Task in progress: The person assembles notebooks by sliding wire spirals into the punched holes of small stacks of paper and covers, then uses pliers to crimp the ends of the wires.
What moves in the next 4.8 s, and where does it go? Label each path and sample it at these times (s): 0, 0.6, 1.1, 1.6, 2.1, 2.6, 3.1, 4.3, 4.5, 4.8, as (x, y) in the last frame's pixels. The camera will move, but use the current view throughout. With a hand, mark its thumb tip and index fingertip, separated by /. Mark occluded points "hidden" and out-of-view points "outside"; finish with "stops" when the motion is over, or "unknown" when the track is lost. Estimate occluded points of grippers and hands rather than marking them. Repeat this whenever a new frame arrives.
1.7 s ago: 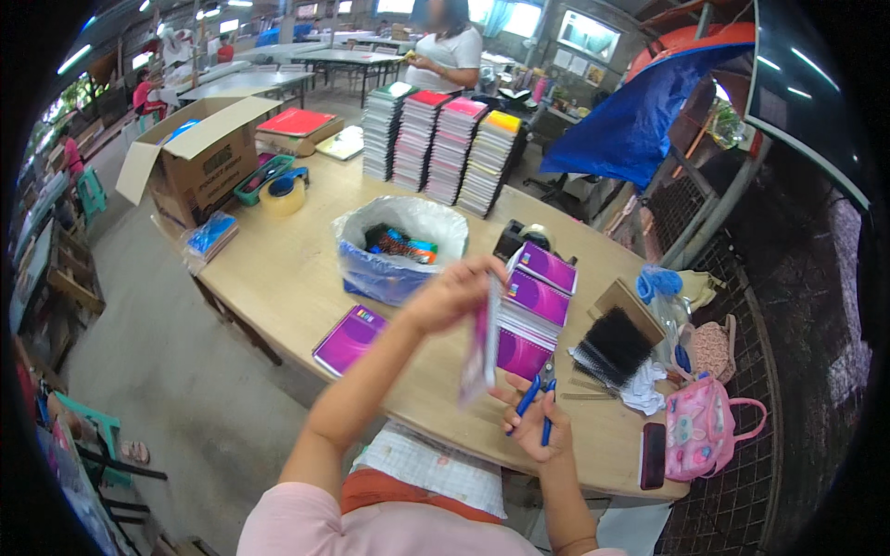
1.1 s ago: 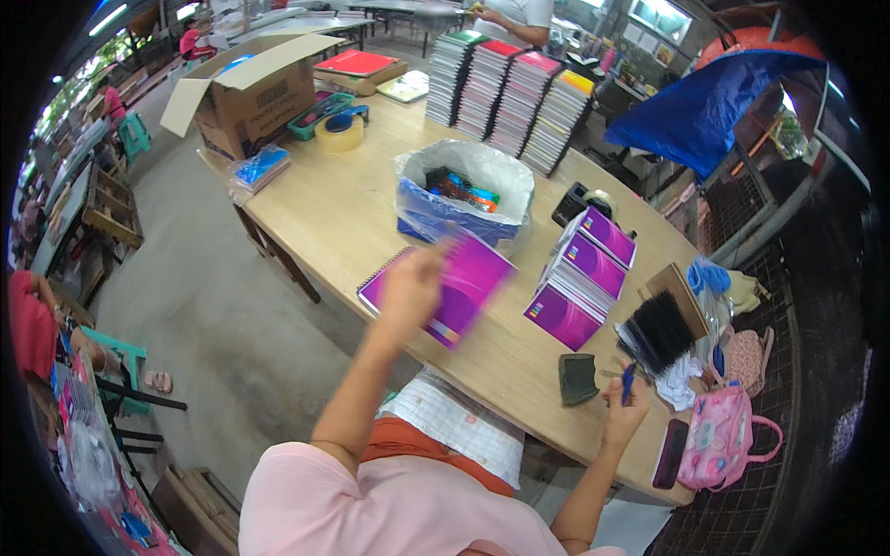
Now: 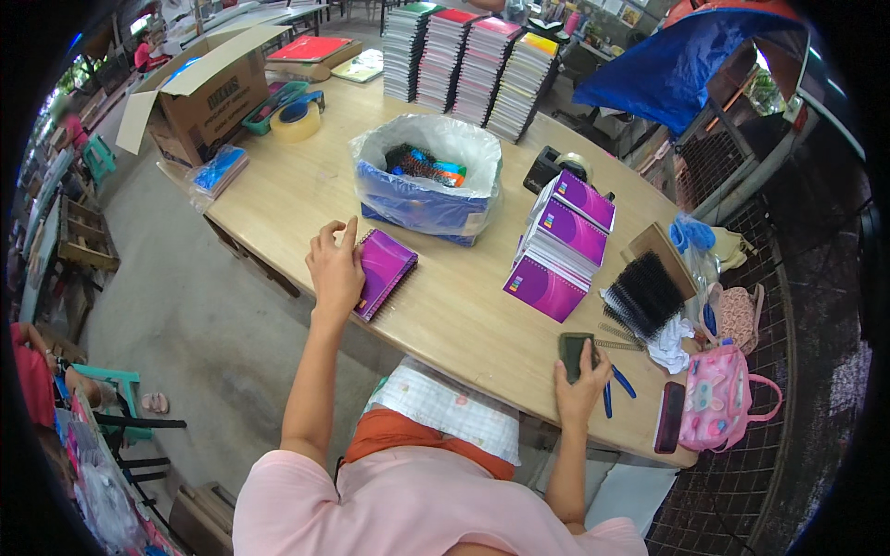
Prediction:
purple punched notebook: (544, 289) (544, 289) (524, 279) (519, 328) (515, 329) (512, 331) (509, 332) (510, 343) (507, 350) (501, 340)
black wire spiral: (619, 346) (619, 346) (629, 354) (633, 336) (616, 341) (612, 347) (611, 345) (620, 371) (625, 387) (613, 396)
left hand: (363, 253)/(358, 223) (482, 301)/(475, 258) (500, 259)/(499, 245) (504, 318)/(509, 308) (502, 320)/(505, 312) (512, 329)/(504, 312) (511, 330)/(497, 310) (516, 345)/(503, 328) (516, 351)/(504, 333) (499, 343)/(496, 305)
right hand: (559, 368)/(591, 340) (555, 378)/(578, 350) (607, 363)/(619, 350) (597, 339)/(596, 327) (562, 346)/(563, 339) (557, 349)/(557, 339) (558, 349)/(558, 337) (538, 357)/(544, 349) (535, 366)/(544, 355) (529, 361)/(534, 351)

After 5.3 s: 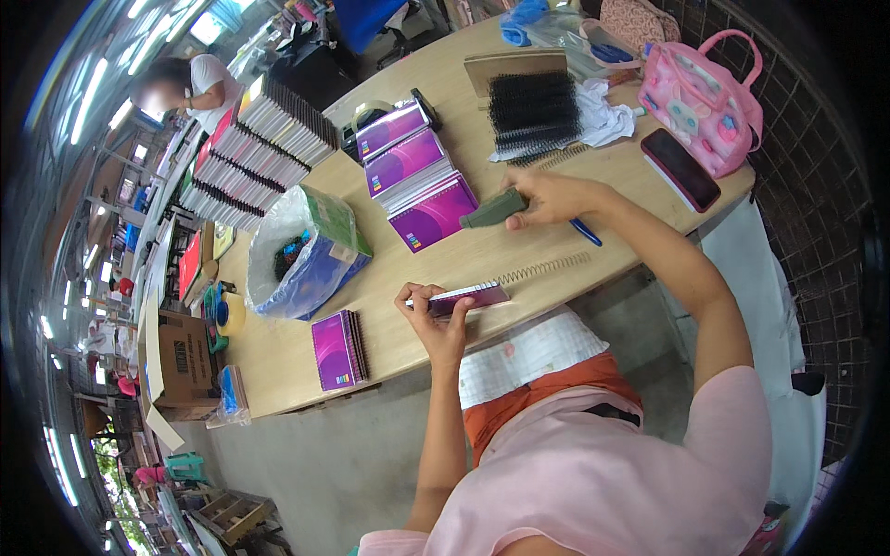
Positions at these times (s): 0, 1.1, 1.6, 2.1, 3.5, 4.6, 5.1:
blue-handled pliers: (584, 229) (584, 229) (584, 229) (584, 229) (444, 285) (429, 280) (435, 287)
dark green rubber pad: (494, 210) (473, 256) (460, 261) (444, 267) (407, 291) stops
purple punched notebook: (464, 297) (476, 289) (472, 288) (482, 288) (461, 319) (434, 331) (446, 340)
black wire spiral: (540, 270) (524, 269) (514, 273) (494, 279) (459, 298) (443, 315) (454, 319)
left hand: (468, 296)/(441, 292) (473, 289)/(440, 285) (443, 296)/(411, 283) (446, 291)/(416, 278) (422, 306)/(383, 284) (408, 312)/(407, 286) (419, 316)/(411, 289)
right hand: (507, 241)/(490, 211) (481, 263)/(497, 270) (474, 270)/(479, 263) (460, 276)/(461, 262) (460, 283)/(444, 268) (444, 289)/(427, 257) (459, 290)/(437, 266)

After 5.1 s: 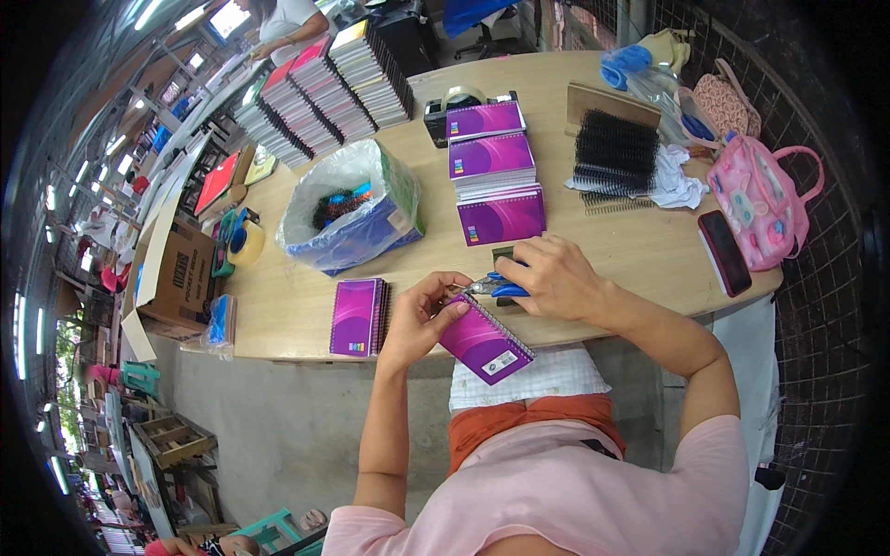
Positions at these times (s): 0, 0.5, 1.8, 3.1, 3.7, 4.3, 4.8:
blue-handled pliers: (495, 286) (490, 279) (601, 271) (626, 268) stops
dark green rubber pad: (506, 271) (506, 271) (506, 271) (511, 276) (548, 260) stops
purple punched notebook: (485, 341) (481, 341) (352, 313) stops
purple punched notebook: (502, 218) (502, 218) (502, 218) (502, 218) (473, 239) (489, 292) (492, 295)
black wire spiral: (496, 322) (495, 322) (371, 314) stops
black wire spiral: (619, 207) (619, 207) (619, 207) (619, 207) (610, 206) (563, 269) (565, 275)
left hand: (466, 309)/(467, 281) (460, 301)/(453, 277) (352, 329)/(357, 318) (463, 243)/(437, 223) (444, 244)/(432, 222) (479, 290)/(468, 283) (481, 292)/(473, 283)
right hand: (513, 297)/(502, 268) (507, 278)/(486, 261) (589, 285)/(593, 266) (523, 309)/(513, 280) (608, 210)/(608, 203) (543, 270)/(538, 262) (545, 282)/(538, 272)

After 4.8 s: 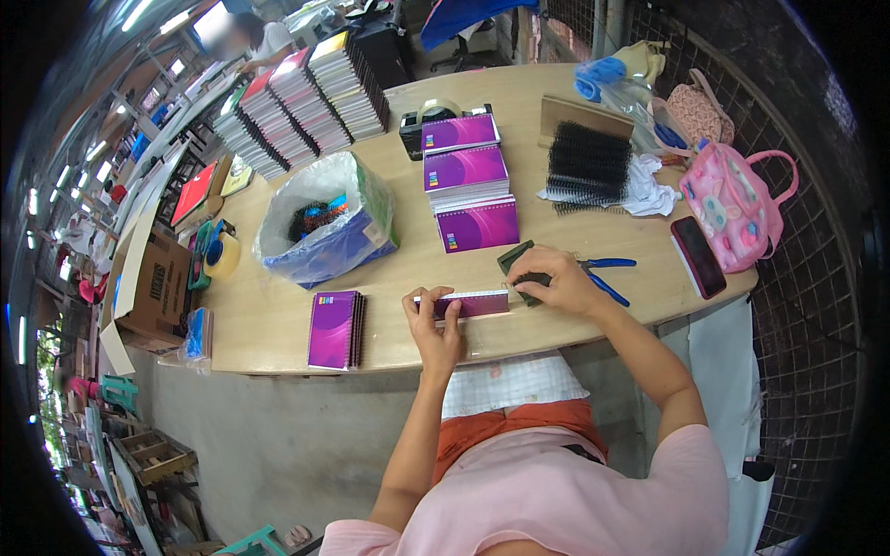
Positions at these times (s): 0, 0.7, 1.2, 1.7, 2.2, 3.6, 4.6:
purple punched notebook: (467, 304) (466, 304) (471, 306) (477, 303) (486, 300) (489, 303) (506, 306)
black wire spiral: (540, 284) (537, 286) (541, 287) (542, 287) hidden hidden (561, 297)
left hand: (457, 302)/(449, 293) (464, 302)/(450, 294) (469, 302)/(455, 294) (474, 299)/(459, 291) (481, 297)/(464, 290) (494, 302)/(474, 291) (506, 304)/(475, 290)
right hand: (520, 291)/(513, 281) (523, 292)/(516, 284) (522, 295)/(518, 284) (516, 294)/(518, 283) (517, 291)/(516, 281) (570, 294)/(539, 275) (526, 283)/(520, 274)

